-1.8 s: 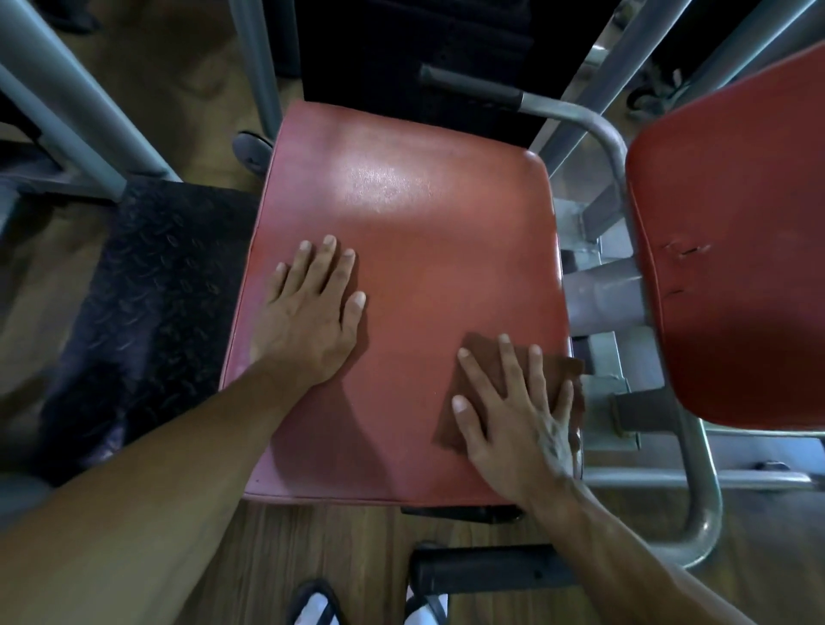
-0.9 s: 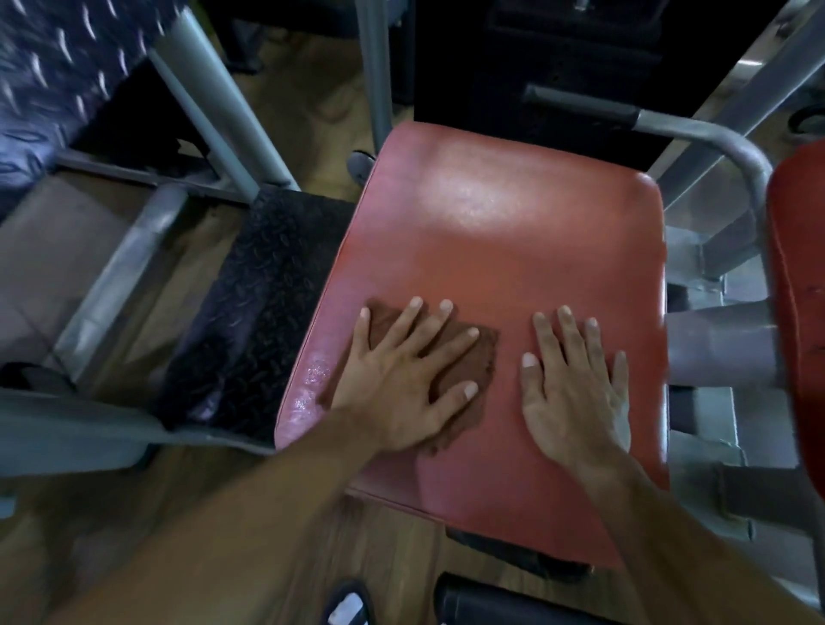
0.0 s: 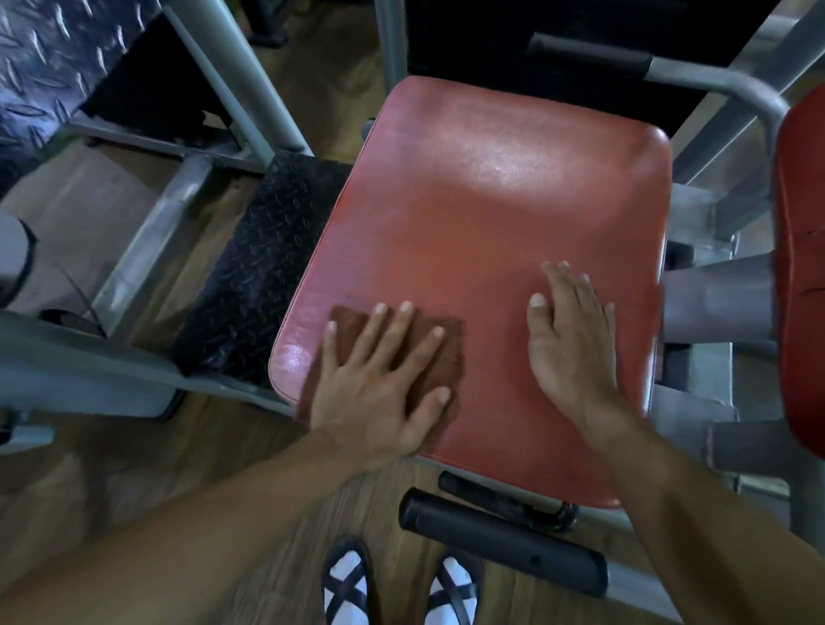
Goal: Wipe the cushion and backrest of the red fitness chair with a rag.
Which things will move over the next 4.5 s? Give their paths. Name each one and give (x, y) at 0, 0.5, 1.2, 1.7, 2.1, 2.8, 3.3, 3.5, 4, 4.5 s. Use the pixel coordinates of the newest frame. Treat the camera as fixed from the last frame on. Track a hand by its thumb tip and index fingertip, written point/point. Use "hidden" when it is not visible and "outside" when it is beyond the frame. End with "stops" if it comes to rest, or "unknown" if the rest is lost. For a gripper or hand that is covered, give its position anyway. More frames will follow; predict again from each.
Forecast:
brown rag: (389, 371) (486, 378) (573, 416) (543, 347) (354, 312) (475, 194) (534, 248) (503, 269) (506, 271) (477, 369)
left hand: (442, 391)/(436, 335) (411, 294)/(415, 261) (399, 324)/(399, 271) (383, 305)/(390, 273) (279, 231)/(287, 216) (519, 198)/(505, 158) (439, 217)/(431, 179) (418, 237)/(414, 200) (417, 238)/(412, 198) (349, 426)/(333, 367)
right hand: (541, 296)/(548, 261) (438, 371)/(461, 321) (497, 434)/(527, 352) (477, 337)/(513, 281) (298, 302)/(314, 241) (544, 277)/(558, 246) (497, 234)/(513, 199) (454, 273)/(465, 228) (451, 276)/(477, 228) (458, 396)/(458, 348)

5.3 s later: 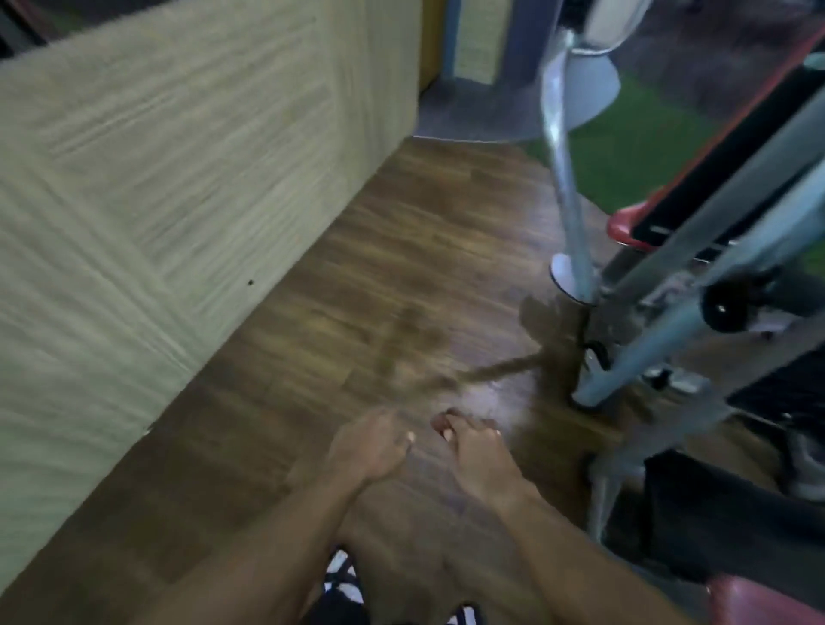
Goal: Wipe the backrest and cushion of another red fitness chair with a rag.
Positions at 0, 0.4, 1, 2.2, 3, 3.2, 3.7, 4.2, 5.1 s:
brown rag: (449, 420) (321, 363) (328, 214) (488, 73) (629, 65) (671, 63) (728, 94) (815, 61) outside
left hand: (412, 430)/(399, 409) (275, 386)/(264, 383) (297, 211)/(289, 219) (466, 61)/(459, 72) (616, 51)/(622, 59) (656, 55)/(663, 66) (742, 79)/(754, 94) outside outside
right hand: (448, 429)/(443, 415) (317, 361)/(318, 356) (325, 214)/(324, 221) (487, 72)/(481, 77) (627, 62)/(627, 68) (671, 55)/(669, 70) (733, 80)/(726, 108) (806, 60)/(821, 67) outside

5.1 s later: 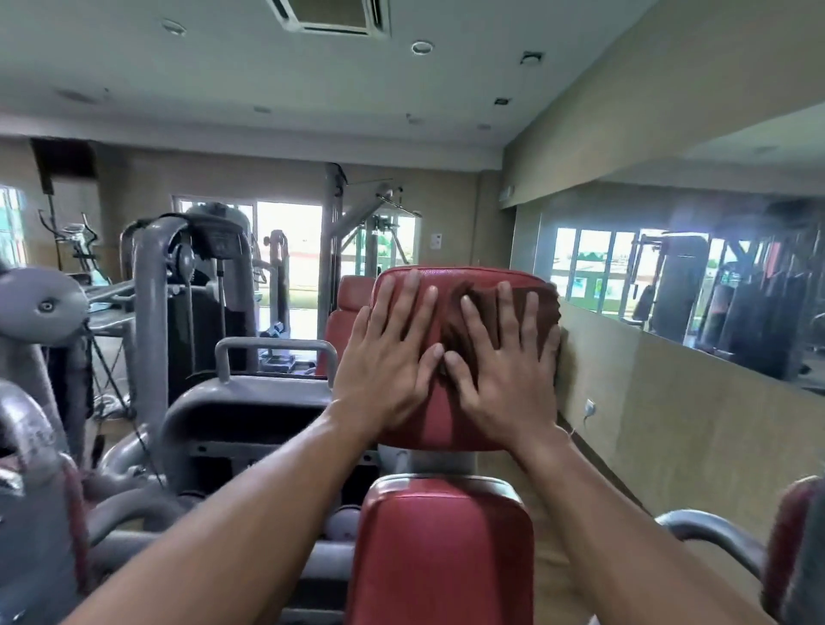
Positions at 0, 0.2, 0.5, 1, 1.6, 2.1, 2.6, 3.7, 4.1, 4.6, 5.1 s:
brown rag: (500, 329) (509, 302) (507, 315) (460, 308) (438, 325) (419, 366) (439, 407) (517, 358) (470, 412) (515, 387) (476, 508)
left hand: (435, 345)/(423, 285) (428, 340)/(419, 285) (421, 342)/(406, 282) (420, 337)/(402, 279) (466, 350)/(464, 299) (436, 389)/(432, 342) (467, 442)/(466, 398) (437, 343)/(439, 287) (425, 338)/(439, 286) (431, 340)/(438, 289) (424, 528)/(415, 472)
right hand: (452, 353)/(469, 299) (455, 319)/(491, 260) (456, 332)/(480, 272) (410, 344)/(421, 277) (496, 322)/(514, 272) (494, 322)/(514, 269) (517, 312)/(511, 271) (466, 379)/(482, 329) (399, 429)/(423, 379) (473, 399)/(486, 358) (444, 539)/(456, 483)

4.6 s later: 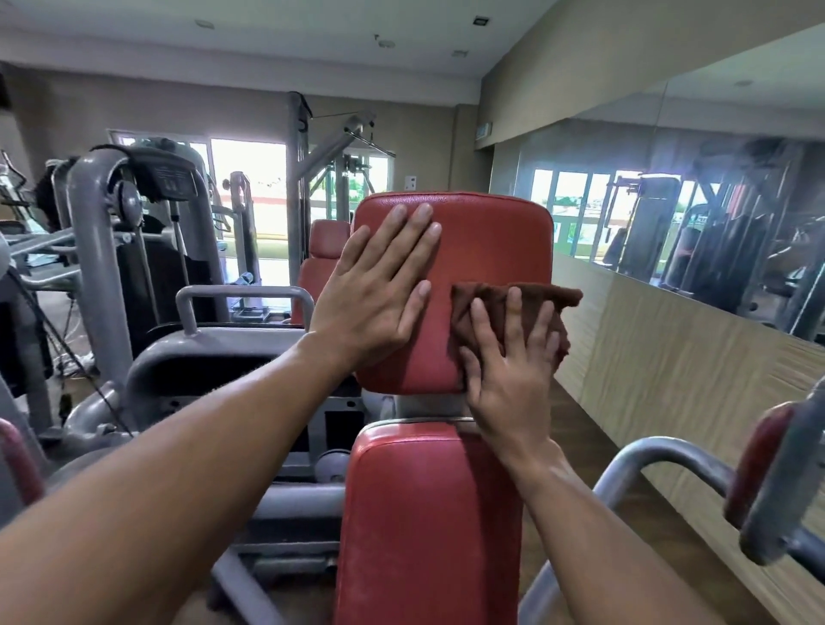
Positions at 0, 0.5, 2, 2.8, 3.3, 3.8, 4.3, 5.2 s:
brown rag: (511, 329) (468, 452) (460, 481) (493, 519) (476, 568) (472, 613) (459, 580) (387, 586)
left hand: (421, 279)/(427, 221) (415, 473)/(405, 419) (411, 569)/(385, 523) (406, 573)/(386, 525) (397, 568)/(386, 520) (398, 577)/(386, 525) outside/(406, 578) (427, 593)/(426, 555)
right hand: (466, 343)/(479, 298) (436, 482)/(447, 428) (401, 487)/(408, 441) (459, 532)/(471, 476) (431, 576)/(436, 534) (431, 620)/(438, 579) (417, 607)/(417, 546) (462, 573)/(468, 527)

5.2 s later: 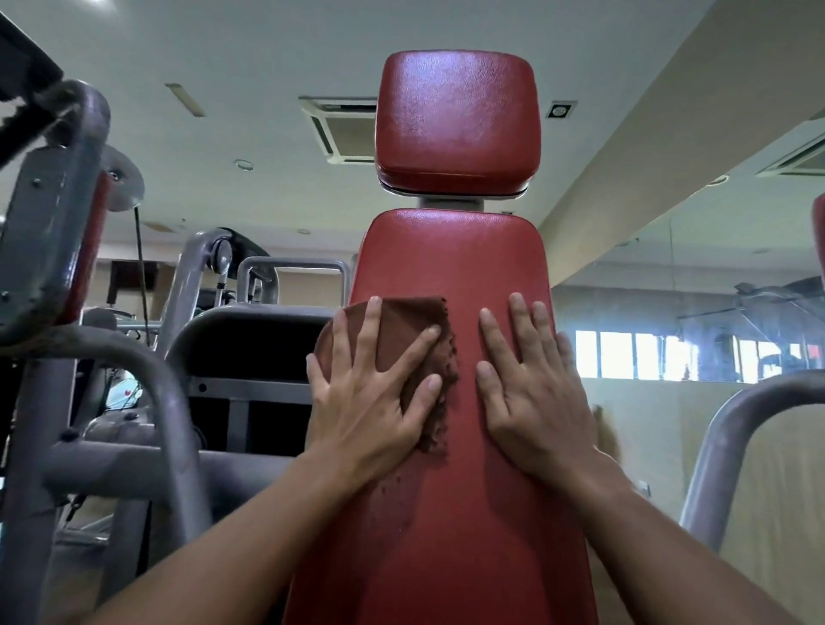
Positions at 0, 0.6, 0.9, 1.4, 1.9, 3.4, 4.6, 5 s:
brown rag: (389, 363) (392, 346) (376, 485) (399, 458) (426, 451) outside (455, 556) (395, 567)
left hand: (438, 380)/(436, 322) (444, 361)/(437, 299) (436, 534)/(434, 454) (451, 496)/(451, 420) (482, 494)/(478, 414) (406, 456)/(411, 392) (482, 596)/(448, 488) (434, 593)/(422, 494)
right hand: (484, 365)/(487, 309) (486, 365)/(488, 309) (486, 365)/(489, 310) (476, 397)/(485, 336) (493, 392)/(493, 341) outside/(426, 557) (448, 529)/(472, 457) (499, 537)/(503, 462)

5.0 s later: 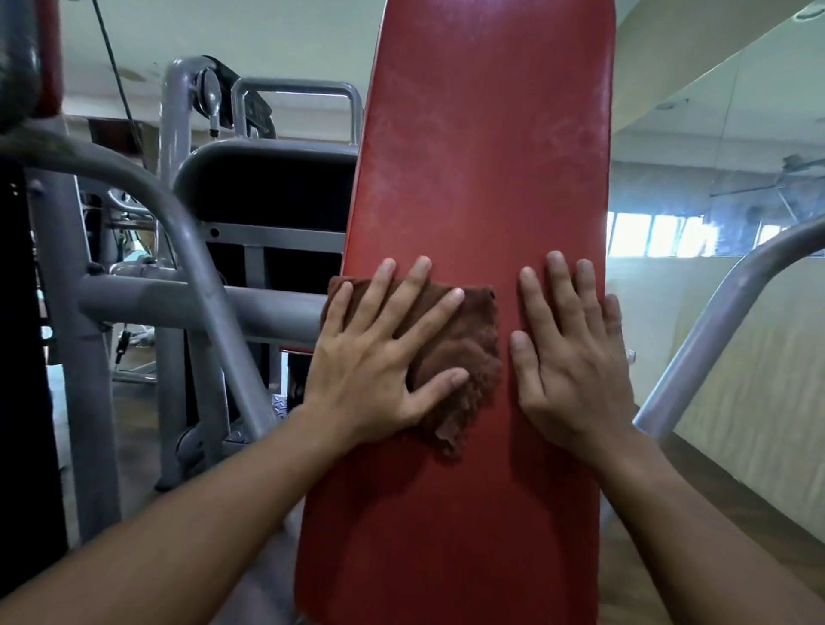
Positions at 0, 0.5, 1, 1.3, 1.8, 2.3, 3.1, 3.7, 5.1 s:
brown rag: (423, 350) (391, 356) (481, 370) (530, 345) (528, 460) (526, 481) (494, 428) (429, 434) (357, 583)
left hand: (458, 371)/(449, 292) (427, 365)/(402, 286) (524, 391)/(518, 318) (457, 335)/(469, 273) (426, 346)/(421, 281) (426, 345)/(419, 280) (423, 357)/(419, 294) (442, 471)/(438, 406) outside/(414, 555)
right hand: (522, 327)/(534, 264) (516, 332)/(535, 267) (515, 413)/(535, 349) (491, 359)/(522, 301) (485, 472)/(486, 413) (483, 492)/(492, 428) (443, 437)/(457, 376) (513, 419)/(531, 365) (485, 427)/(496, 367)

